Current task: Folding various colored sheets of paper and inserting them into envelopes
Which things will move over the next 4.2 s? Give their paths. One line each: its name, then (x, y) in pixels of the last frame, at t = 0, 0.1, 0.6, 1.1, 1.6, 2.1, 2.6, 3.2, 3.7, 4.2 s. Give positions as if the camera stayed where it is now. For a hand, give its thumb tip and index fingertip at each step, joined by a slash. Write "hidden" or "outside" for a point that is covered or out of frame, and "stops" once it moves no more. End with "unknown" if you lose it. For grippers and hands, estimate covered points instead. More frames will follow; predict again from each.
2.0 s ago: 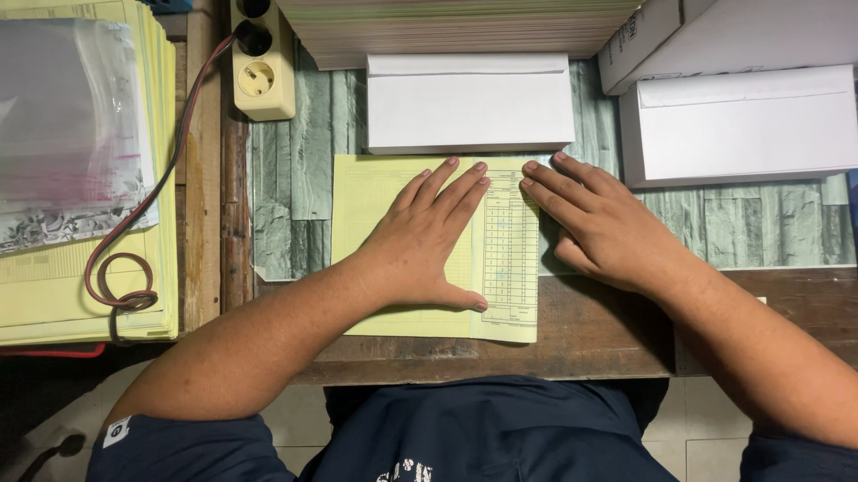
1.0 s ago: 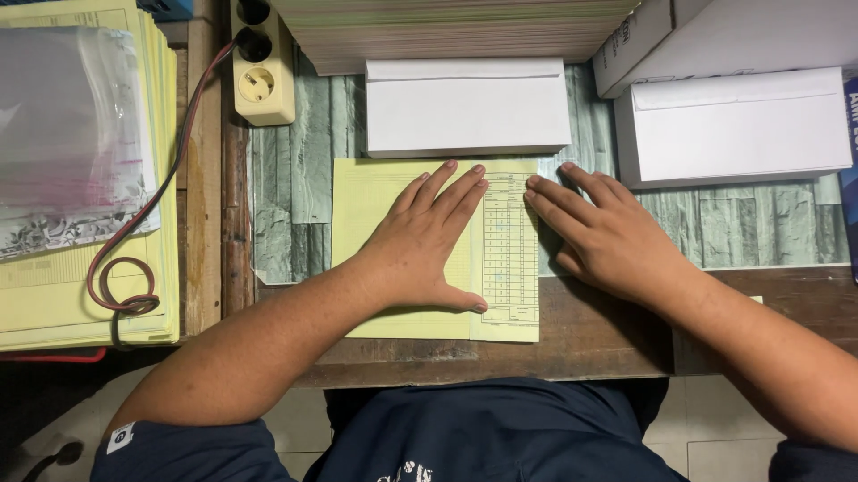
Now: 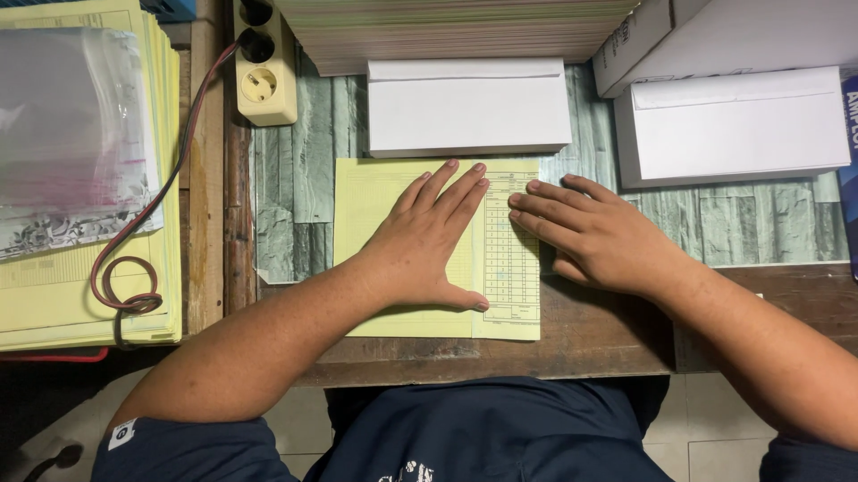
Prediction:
yellow printed paper form: (437, 249) (437, 248) (437, 248) (438, 248) (437, 248) (437, 249) (437, 248) (438, 248) (455, 255) (515, 242)
left hand: (488, 313)/(483, 184) (487, 312)/(483, 184) (488, 310)/(486, 180) (489, 313)/(482, 183) (488, 312)/(482, 184) (487, 313)/(483, 184) (489, 311)/(485, 182) (487, 309)/(486, 178) (496, 302)/(494, 168) (295, 302)/(389, 193)
right hand: (552, 253)/(516, 214) (562, 257)/(529, 221) (578, 396)/(545, 366) (548, 241)/(523, 182) (547, 240)/(522, 174) (580, 283)/(545, 227) (588, 389)/(573, 374) (540, 282)/(535, 198) (543, 262)/(562, 175) (628, 295)/(651, 304)

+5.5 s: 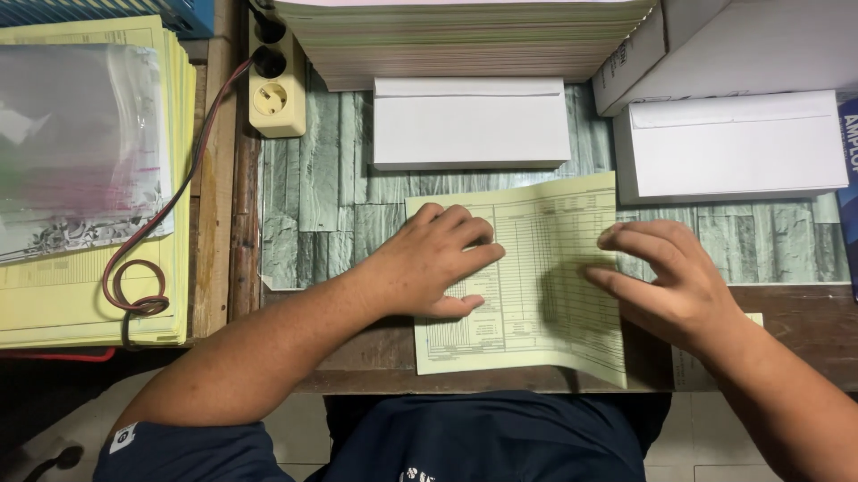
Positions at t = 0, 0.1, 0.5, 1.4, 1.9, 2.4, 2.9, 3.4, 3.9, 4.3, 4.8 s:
yellow printed paper form: (516, 281) (500, 271) (472, 261) (458, 261) stops
left hand: (475, 303)/(495, 253) (470, 291)/(487, 245) (451, 276)/(453, 239) (463, 269)/(451, 222) (463, 279)/(452, 222) (461, 287)/(456, 219) (461, 291)/(468, 211) stops
right hand: (587, 273)/(595, 266) (578, 267)/(572, 251) (511, 261)/(505, 245) (504, 284)/(502, 227) (507, 287)/(510, 230) (511, 292)/(512, 221) (508, 295)/(496, 218) (509, 296)/(502, 216) (511, 300)/(504, 212) (521, 341)/(498, 218) (523, 346)/(503, 220)

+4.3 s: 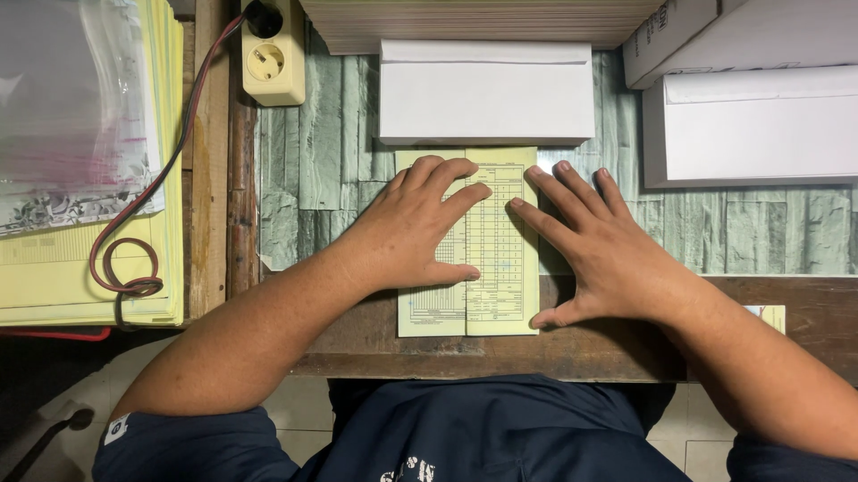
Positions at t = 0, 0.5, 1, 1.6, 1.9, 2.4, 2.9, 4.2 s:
right hand: (532, 330)/(514, 201) (534, 335)/(519, 203) (518, 265)/(527, 169) (578, 293)/(532, 242) (601, 380)/(551, 364) (565, 254)/(533, 203) (577, 249)/(533, 228) (530, 272)/(533, 199)

